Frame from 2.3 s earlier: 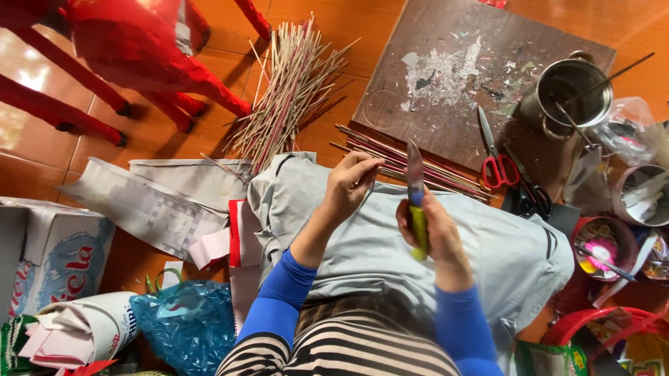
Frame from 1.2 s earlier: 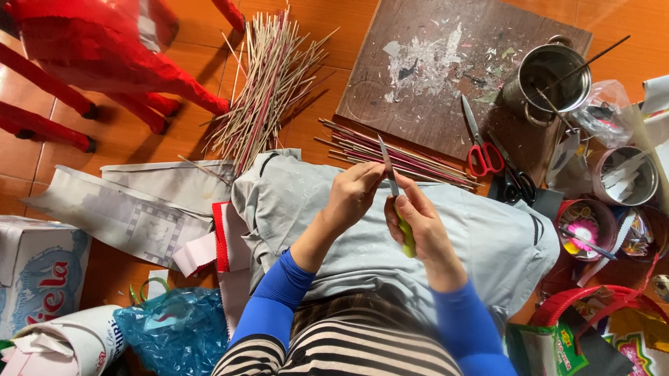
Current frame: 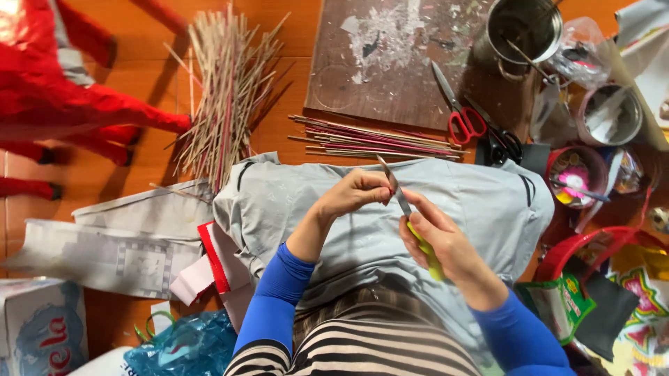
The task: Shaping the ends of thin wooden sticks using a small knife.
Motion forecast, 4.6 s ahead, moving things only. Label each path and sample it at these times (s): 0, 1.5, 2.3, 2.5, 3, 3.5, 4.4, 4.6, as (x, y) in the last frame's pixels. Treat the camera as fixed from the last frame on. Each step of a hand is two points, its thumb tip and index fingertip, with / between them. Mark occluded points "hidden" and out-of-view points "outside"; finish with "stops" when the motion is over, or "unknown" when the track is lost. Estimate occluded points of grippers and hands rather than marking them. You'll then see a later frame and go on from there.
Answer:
small knife with yellow-green handle: (408, 215) (385, 194) (382, 189) (381, 188) (378, 188) stops
thin red-tinted wooden stick: (391, 192) (374, 185) (354, 168) stops
left hand: (387, 192)/(388, 197) (376, 184)/(385, 188) (356, 166)/(364, 174) (355, 167)/(364, 175) (356, 165)/(362, 174) (351, 164)/(361, 169) stops
right hand: (416, 215)/(398, 194) (392, 196)/(375, 173) (379, 185)/(364, 161) (378, 185)/(364, 161) (376, 183)/(363, 162) stops

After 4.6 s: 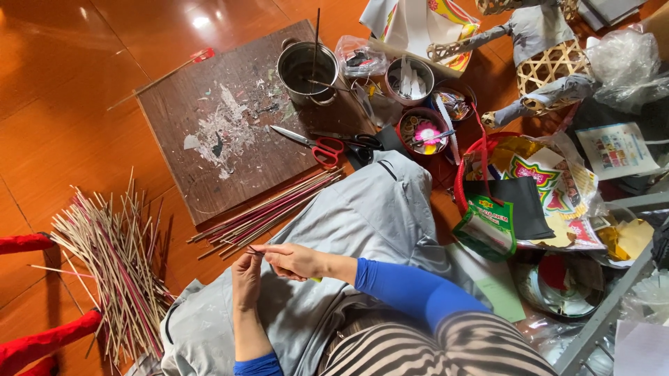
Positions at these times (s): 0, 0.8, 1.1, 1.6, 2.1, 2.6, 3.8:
small knife with yellow-green handle: (275, 261) (279, 261) (273, 268) (274, 269) (274, 267) (288, 257) (292, 269)
thin red-tinted wooden stick: (255, 253) (255, 251) (240, 261) (237, 262) (222, 271) (129, 285) hidden
loose pile of split wooden sticks: (111, 266) (111, 266) (111, 266) (111, 266) (111, 266) (111, 266) (96, 292)
left hand: (257, 252)/(264, 248) (259, 252)/(265, 244) (251, 259)/(248, 257) (253, 259)/(250, 255) (248, 261)/(247, 258) (149, 282)/(158, 276) (164, 284)/(90, 302)
right hand: (267, 257)/(249, 247) (268, 255)/(252, 246) (261, 265)/(244, 258) (264, 265)/(251, 257) (265, 263)/(252, 253) (280, 248)/(272, 243) (282, 258)/(277, 266)

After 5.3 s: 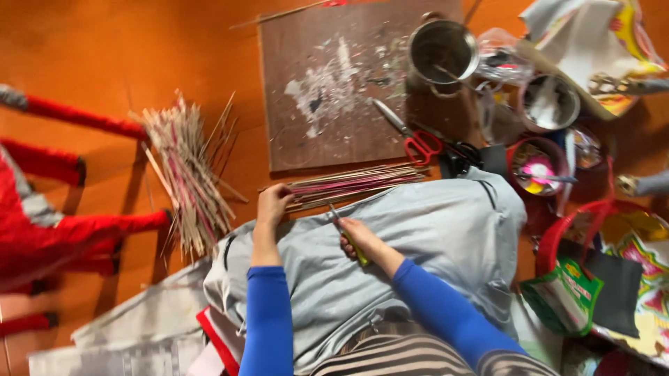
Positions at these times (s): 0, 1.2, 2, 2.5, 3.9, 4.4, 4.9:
small knife with yellow-green handle: (347, 233) (350, 224) (322, 245) (323, 246) (321, 236) (325, 233) (329, 227)
thin red-tinted wooden stick: (303, 190) (294, 217) (296, 223) (298, 222) (316, 212) (314, 213) (308, 205)
left hand: (292, 194)/(290, 190) (295, 219)/(292, 211) (299, 226)/(295, 218) (302, 225)/(300, 219) (313, 213)/(320, 211) (311, 209)/(315, 213) (304, 203)/(311, 200)
right hand: (340, 218)/(336, 223) (350, 222)/(336, 206) (329, 243)/(305, 222) (325, 246)/(303, 216) (319, 233)/(301, 209) (324, 228)/(308, 199) (322, 222)/(308, 195)

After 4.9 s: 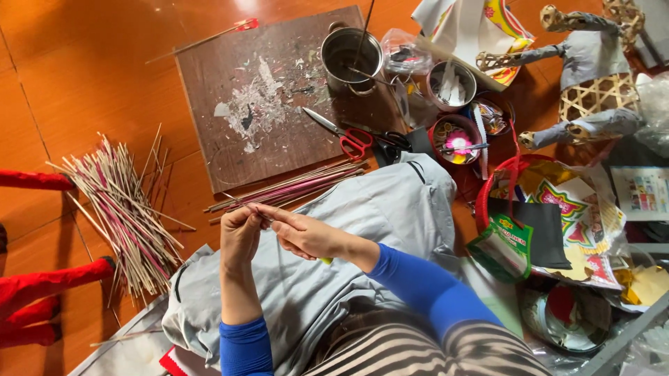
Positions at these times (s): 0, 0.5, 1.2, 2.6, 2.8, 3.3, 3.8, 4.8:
thin red-tinted wooden stick: (259, 216) (261, 215) (262, 217) (274, 220) (276, 218) (283, 215) (289, 210) (300, 195)
left hand: (255, 215)/(262, 211) (259, 215)/(267, 217) (264, 219)/(271, 219) (272, 221)/(279, 222) (272, 221)/(278, 221) (274, 222)/(281, 218) (274, 229)/(281, 229) (277, 225)/(282, 223)
right hand: (274, 226)/(255, 204) (276, 227)/(255, 208) (277, 228)/(257, 210) (282, 235)/(267, 219) (282, 234)/(268, 220) (281, 237)/(267, 218) (286, 235)/(271, 222) (288, 236)/(273, 222)

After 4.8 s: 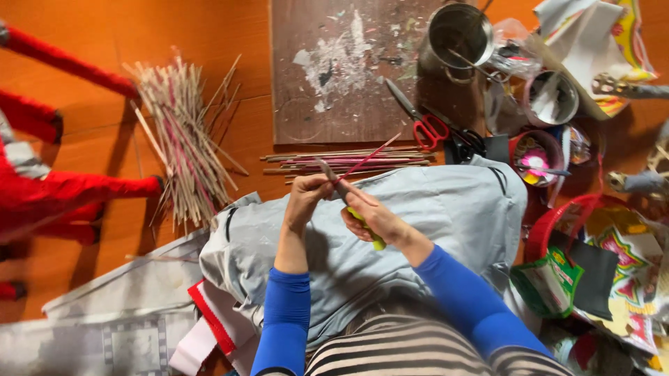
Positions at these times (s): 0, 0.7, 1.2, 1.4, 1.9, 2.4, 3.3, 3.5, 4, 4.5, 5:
thin red-tinted wooden stick: (363, 162) (345, 159) (356, 155) (375, 149) (384, 133) (389, 120) (387, 107) (365, 103) (372, 105) (364, 106) (310, 120)
left hand: (332, 185)/(336, 184) (325, 180)/(330, 181) (325, 185)/(330, 189) (328, 186)/(328, 193) (325, 183)/(331, 188) (324, 183)/(332, 189) (324, 181)/(330, 188) (322, 180)/(329, 186) (323, 180)/(328, 189) (324, 179)/(331, 185) (321, 175)/(316, 162)
right hand: (349, 198)/(334, 181) (348, 193)/(333, 175) (353, 194)/(335, 174) (345, 200)/(327, 183) (340, 195)/(323, 180) (339, 193)/(322, 180) (336, 192)/(318, 183) (340, 189)/(324, 179) (340, 184)/(322, 179) (337, 193)/(325, 174) (332, 192)/(323, 176)

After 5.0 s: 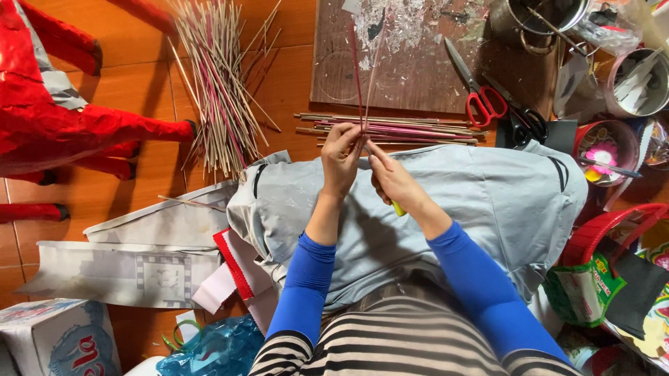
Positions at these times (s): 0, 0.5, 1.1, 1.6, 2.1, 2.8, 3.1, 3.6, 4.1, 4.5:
small knife with yellow-green handle: (380, 172) (395, 177) (384, 139) (371, 135) (367, 154) (369, 186) (365, 180) (357, 183) (356, 184) (367, 184)
thin red-tinted wooden stick: (364, 73) (284, 79) (206, 81) hidden hidden hidden hidden hidden hidden hidden
thin red-tinted wooden stick: hidden hidden hidden hidden (305, 147) (331, 150) (336, 150) (335, 154) (333, 153) (346, 152)
left hand: (365, 137)/(362, 123) (303, 119)/(304, 111) (217, 122)/(210, 112) (267, 123)/(264, 114) (305, 158)/(297, 137) (335, 158)/(330, 142) (335, 157)/(335, 143) (337, 159)/(338, 145) (334, 159)/(337, 145) (345, 157)/(348, 148)
right hand: (373, 158)/(366, 139) (389, 167)/(386, 156) (385, 143)/(382, 135) (375, 137)/(374, 133) (357, 162)/(356, 143) (367, 174)/(347, 152) (368, 170)/(347, 150) (362, 177)/(335, 158) (359, 180)/(336, 155) (369, 181)/(347, 151)

